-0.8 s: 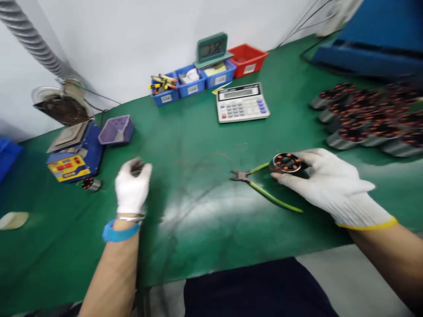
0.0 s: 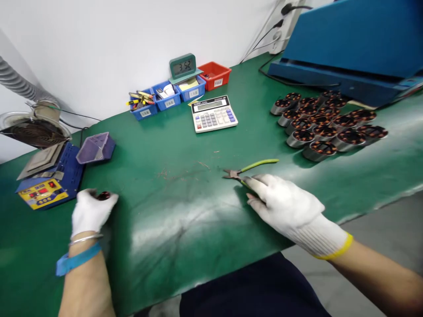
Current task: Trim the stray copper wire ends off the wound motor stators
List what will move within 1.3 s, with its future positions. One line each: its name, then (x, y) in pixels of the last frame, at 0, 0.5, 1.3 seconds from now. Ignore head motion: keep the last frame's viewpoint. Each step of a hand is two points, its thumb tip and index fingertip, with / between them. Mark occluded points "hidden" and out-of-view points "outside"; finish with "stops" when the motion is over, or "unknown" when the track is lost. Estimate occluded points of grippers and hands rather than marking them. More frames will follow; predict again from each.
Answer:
copper-wound motor stator: (103, 197) (178, 213) (197, 217)
left hand: (157, 192)/(140, 191) (222, 226)/(199, 176) (234, 208)/(213, 173)
right hand: (289, 191)/(281, 181) (234, 209)/(226, 194) (234, 189)/(242, 188)

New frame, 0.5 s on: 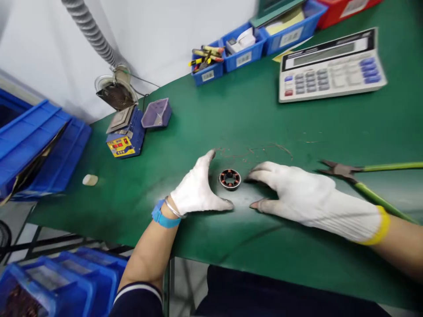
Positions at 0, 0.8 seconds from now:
copper-wound motor stator: (229, 180) (247, 189)
left hand: (275, 207)/(255, 149) (293, 193)/(273, 149)
right hand: (289, 194)/(281, 175) (297, 173)/(306, 175)

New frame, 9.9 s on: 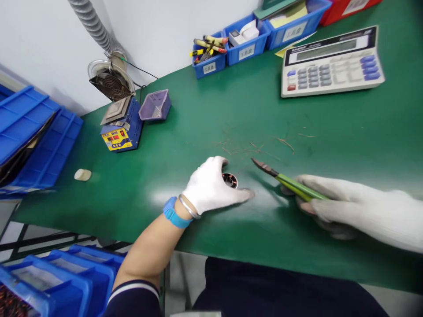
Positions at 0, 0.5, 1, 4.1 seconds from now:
green-handled cutting pliers: hidden (319, 197) (377, 178) (377, 178)
copper-wound motor stator: (229, 181) (243, 179) (239, 181) (251, 193)
left hand: (287, 186)/(269, 170) (281, 177)/(266, 155) (287, 189)/(278, 179) (283, 157)/(270, 169)

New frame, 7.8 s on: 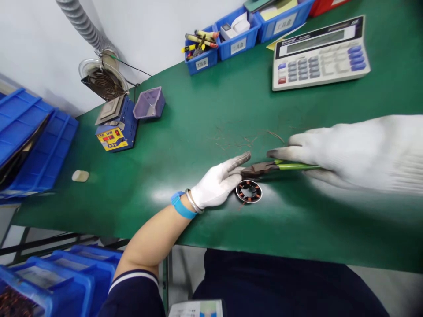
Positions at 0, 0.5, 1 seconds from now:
green-handled cutting pliers: (279, 166) (307, 162) (353, 154)
left hand: (287, 172)/(290, 151) (285, 173)/(290, 151) (246, 150)/(238, 132)

